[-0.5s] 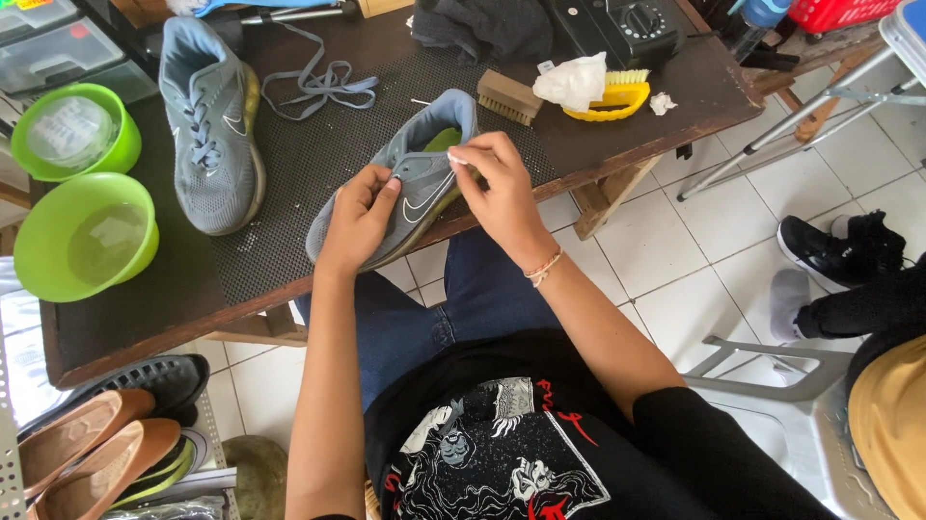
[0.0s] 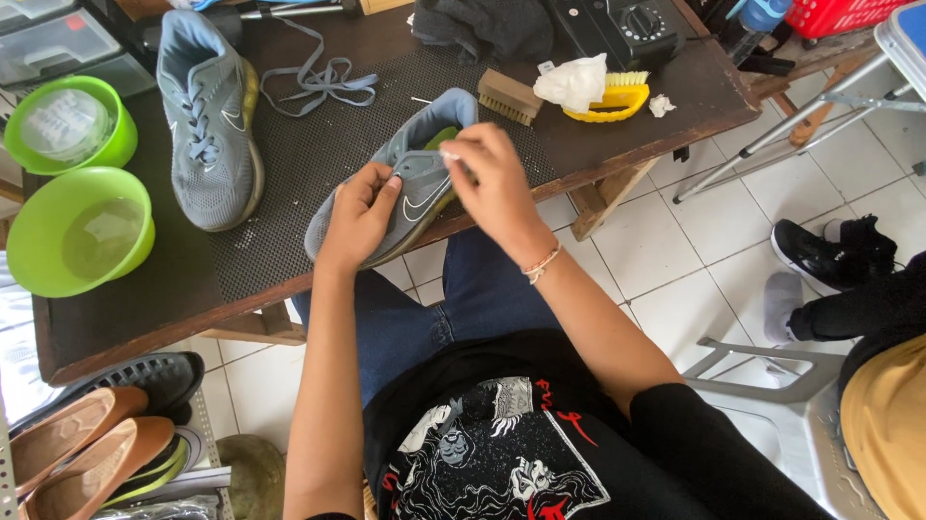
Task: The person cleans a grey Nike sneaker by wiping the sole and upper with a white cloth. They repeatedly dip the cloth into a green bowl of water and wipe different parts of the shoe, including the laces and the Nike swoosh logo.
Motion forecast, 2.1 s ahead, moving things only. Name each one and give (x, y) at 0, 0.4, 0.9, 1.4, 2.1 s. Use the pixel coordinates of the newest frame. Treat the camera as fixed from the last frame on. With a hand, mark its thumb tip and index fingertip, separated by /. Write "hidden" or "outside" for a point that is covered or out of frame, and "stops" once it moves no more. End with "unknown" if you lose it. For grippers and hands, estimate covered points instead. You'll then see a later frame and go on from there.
small white cloth wad: (449, 153) (464, 133) (481, 110) (484, 122) (485, 152)
right hand: (450, 157)/(441, 151) (438, 179)/(427, 174) (480, 113)/(474, 100) (485, 125)/(485, 113) (482, 162)/(488, 146)

